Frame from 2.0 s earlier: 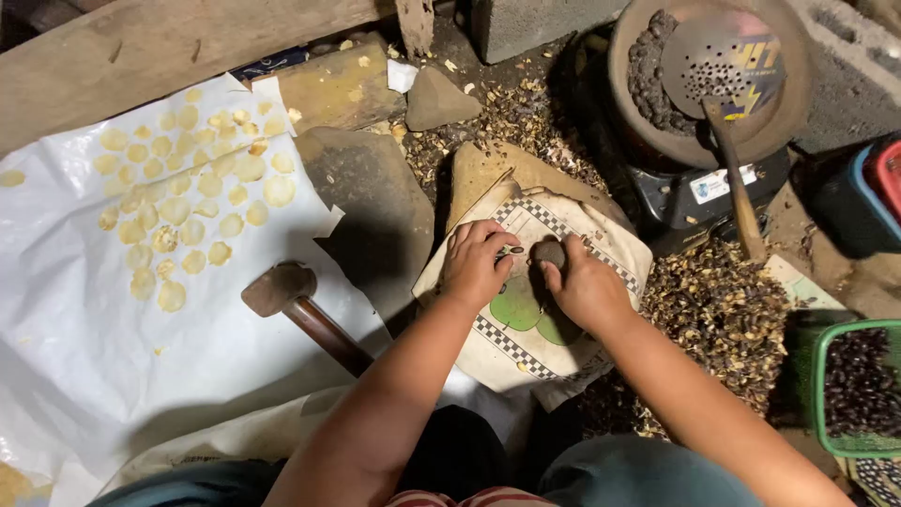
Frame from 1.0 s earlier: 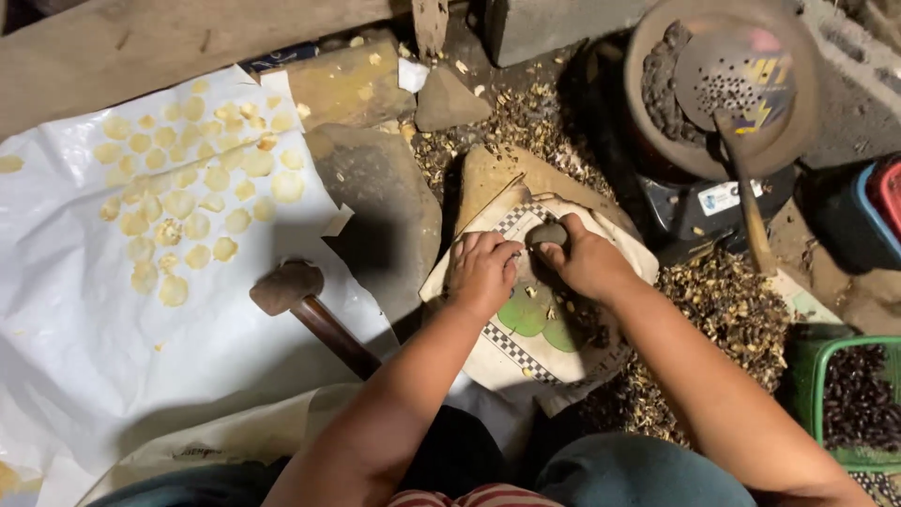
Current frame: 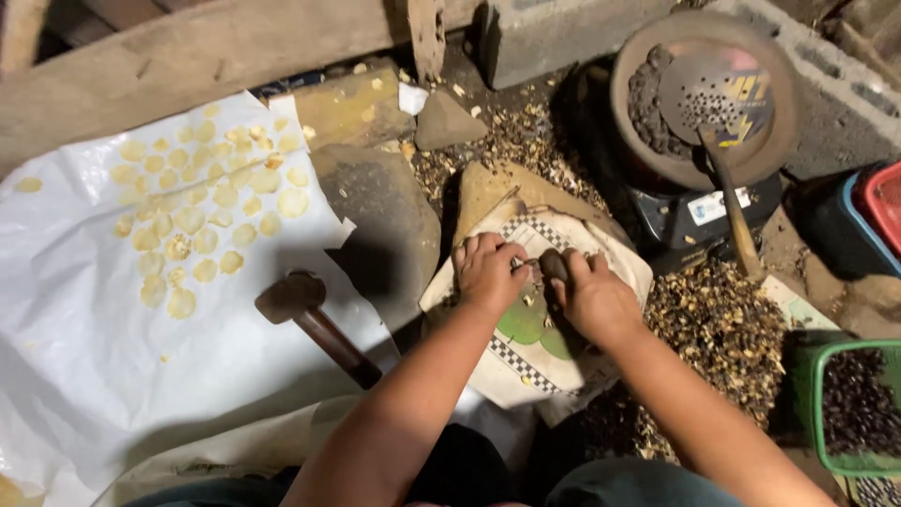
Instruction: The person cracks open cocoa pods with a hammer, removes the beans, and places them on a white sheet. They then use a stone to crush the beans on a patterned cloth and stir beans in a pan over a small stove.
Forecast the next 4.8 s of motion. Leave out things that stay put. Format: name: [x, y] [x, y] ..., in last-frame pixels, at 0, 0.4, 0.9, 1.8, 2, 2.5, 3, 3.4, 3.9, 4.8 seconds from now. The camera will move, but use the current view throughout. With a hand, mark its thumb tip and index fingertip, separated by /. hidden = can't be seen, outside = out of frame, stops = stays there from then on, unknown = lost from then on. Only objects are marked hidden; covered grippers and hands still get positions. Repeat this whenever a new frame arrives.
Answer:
round dark stone: [553, 265] [537, 251] [540, 257] [532, 265] [522, 244] [520, 245] [562, 248] [538, 232] [530, 241] [714, 362]
left hand: [524, 271]/[520, 259] [517, 268]/[513, 252] [519, 262]/[513, 254] [510, 264]/[506, 255] [508, 267]/[499, 249] [469, 279]/[479, 253] [496, 258]/[502, 240] [504, 261]/[509, 222] [500, 272]/[510, 233] [517, 270]/[513, 274]
right hand: [561, 288]/[574, 260] [543, 278]/[547, 244] [547, 283]/[548, 251] [540, 288]/[546, 260] [530, 264]/[538, 232] [527, 268]/[535, 245] [564, 268]/[579, 241] [544, 256]/[550, 228] [542, 263]/[537, 236] [748, 257]/[724, 277]

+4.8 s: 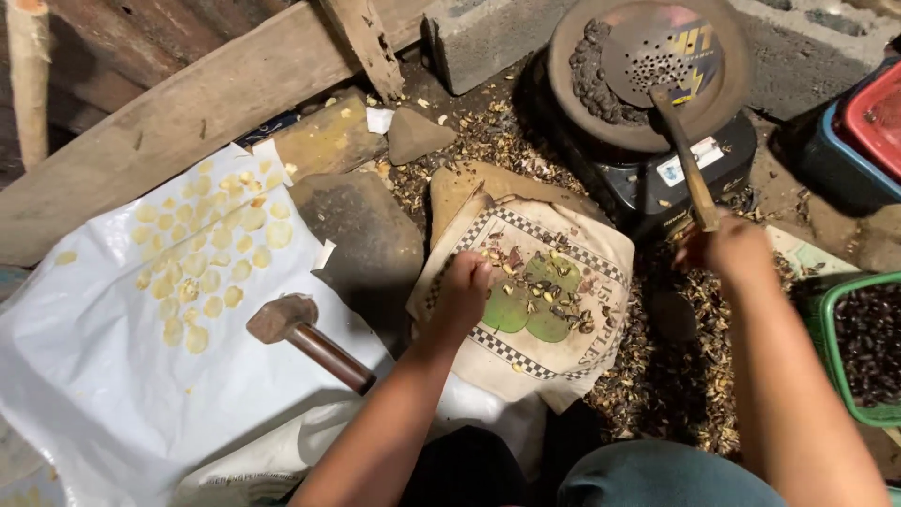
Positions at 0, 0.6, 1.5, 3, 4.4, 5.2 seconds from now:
handful of pale shelled kernels: hidden hidden hidden [500, 342] [517, 355] [470, 345]
left hand: [487, 265]/[486, 270] [499, 352]/[505, 352] [508, 374]/[509, 360] [499, 315]/[513, 330] [513, 330]/[519, 312] [471, 316]/[481, 327]
right hand: [710, 218]/[696, 242] [545, 305]/[556, 296] [578, 292]/[575, 286] [559, 268]/[569, 261] [512, 323]/[508, 341] [497, 277]/[495, 265]

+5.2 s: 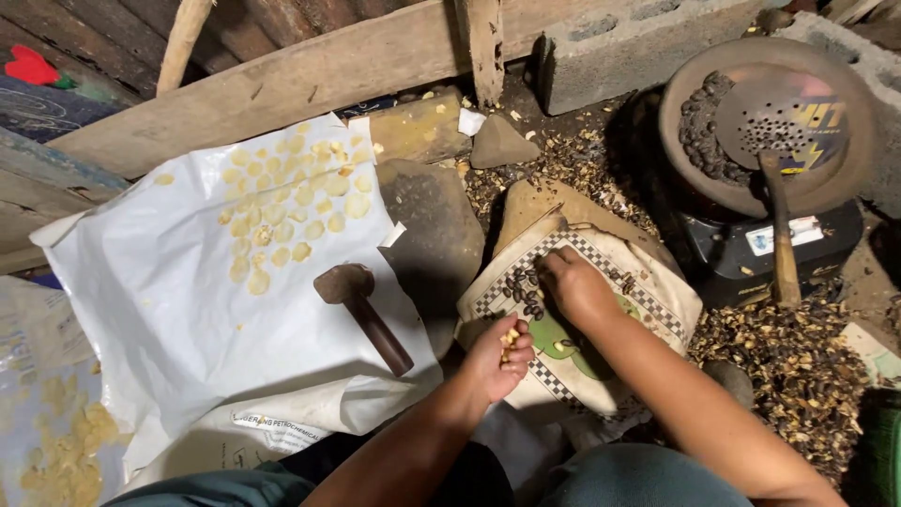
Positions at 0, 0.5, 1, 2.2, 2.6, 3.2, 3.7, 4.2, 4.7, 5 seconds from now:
hammer with wooden handle: [360, 310] [360, 310] [360, 310] [360, 310] [405, 303] [322, 214] [368, 225] [353, 252] [352, 255] [338, 231]
handful of pale shelled kernels: [508, 341] [505, 324] [500, 324] [304, 257] hidden hidden hidden hidden hidden hidden
left hand: [514, 314]/[522, 326] [508, 301]/[522, 309] [503, 296]/[517, 303] [297, 237]/[308, 242] [360, 264]/[359, 256] [416, 228]/[410, 225] [379, 267]/[365, 260] [369, 267]/[363, 266] [361, 252]/[362, 252] [347, 281]/[333, 268]
right hand: [546, 280]/[546, 267] [553, 296]/[555, 283] [581, 306]/[583, 298] [426, 338]/[452, 292] [437, 308]/[463, 309] [417, 207]/[414, 220] [399, 227]/[440, 202] [396, 252]/[423, 235] [393, 260]/[418, 239] [379, 238]/[412, 230]

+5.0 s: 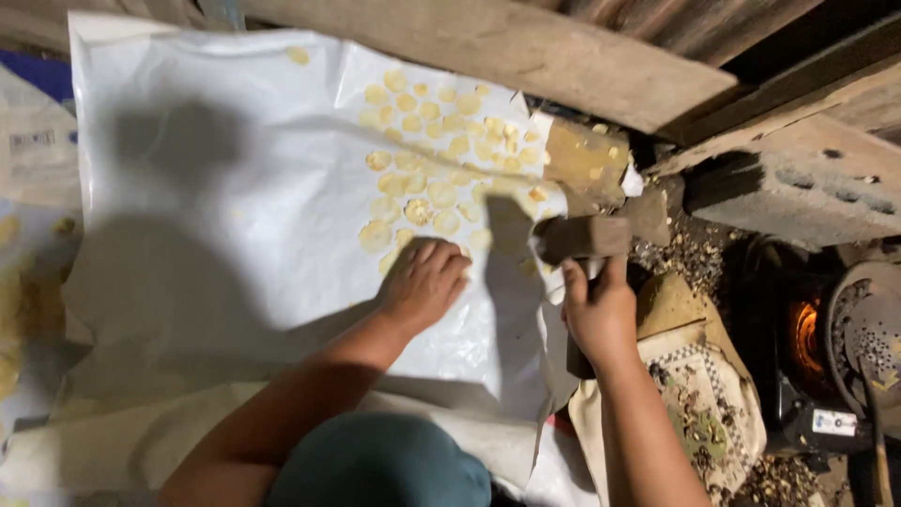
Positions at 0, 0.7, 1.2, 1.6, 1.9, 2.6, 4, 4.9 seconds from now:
hammer with wooden handle: [586, 265] [651, 291] [556, 269] [565, 279] [682, 308] [532, 285] [536, 280] [473, 284]
left hand: [469, 287]/[467, 266] [499, 268]/[498, 267] [449, 269]/[445, 249] [467, 260]/[461, 254] [492, 274]/[486, 266] [428, 278]/[426, 272] [446, 273]/[447, 258] [420, 290]/[415, 287]
right hand: [556, 273]/[581, 281] [622, 313]/[606, 304] [539, 271]/[561, 280] [540, 289]/[566, 293] [643, 325]/[619, 328] [516, 293]/[543, 300] [521, 288]/[535, 306] [460, 298]/[489, 296]

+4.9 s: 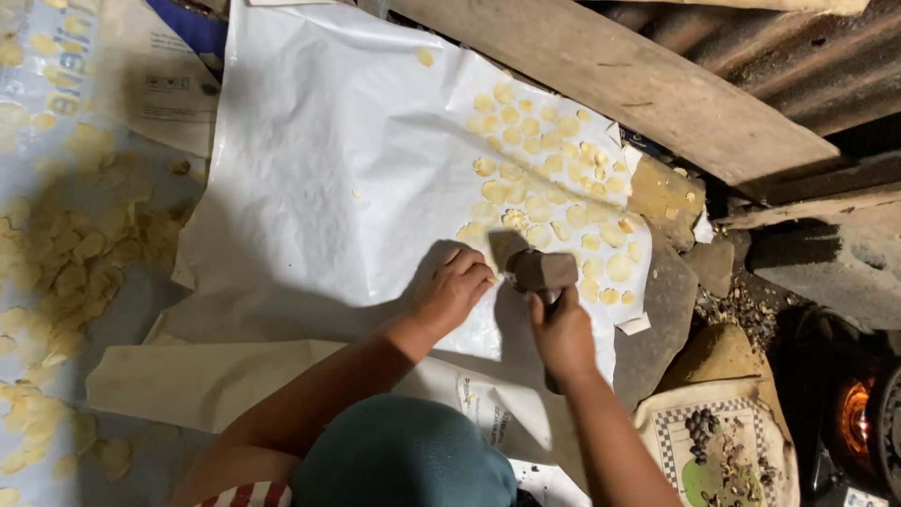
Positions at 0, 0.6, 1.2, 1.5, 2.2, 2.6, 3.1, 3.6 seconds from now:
hammer with wooden handle: [546, 289] [527, 299] [544, 302] [564, 293] [512, 303] [530, 294] [512, 279] [475, 257]
left hand: [492, 283]/[488, 279] [464, 269]/[466, 263] [470, 289]/[466, 274] [470, 290]/[463, 282] [439, 270]/[438, 265] [467, 277]/[460, 274] [427, 257]/[435, 242] [410, 245]/[402, 210]
right hand: [529, 299]/[555, 303] [511, 314]/[539, 316] [525, 313]/[549, 329] [544, 305]/[565, 319] [499, 316]/[521, 310] [505, 291]/[528, 267] [499, 288]/[513, 302] [467, 278]/[490, 271]

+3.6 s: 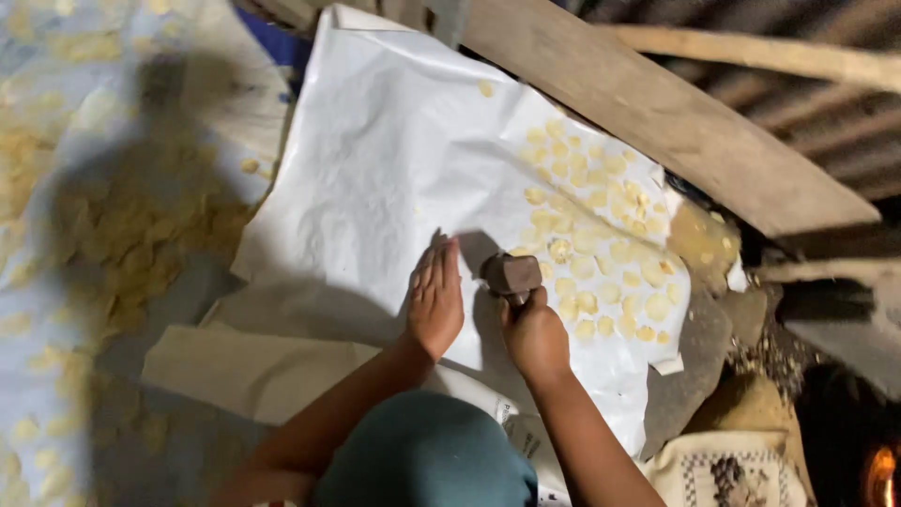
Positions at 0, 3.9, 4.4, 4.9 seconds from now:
hammer with wooden handle: [517, 289] [574, 340] stops
right hand: [506, 309]/[530, 305] outside outside outside

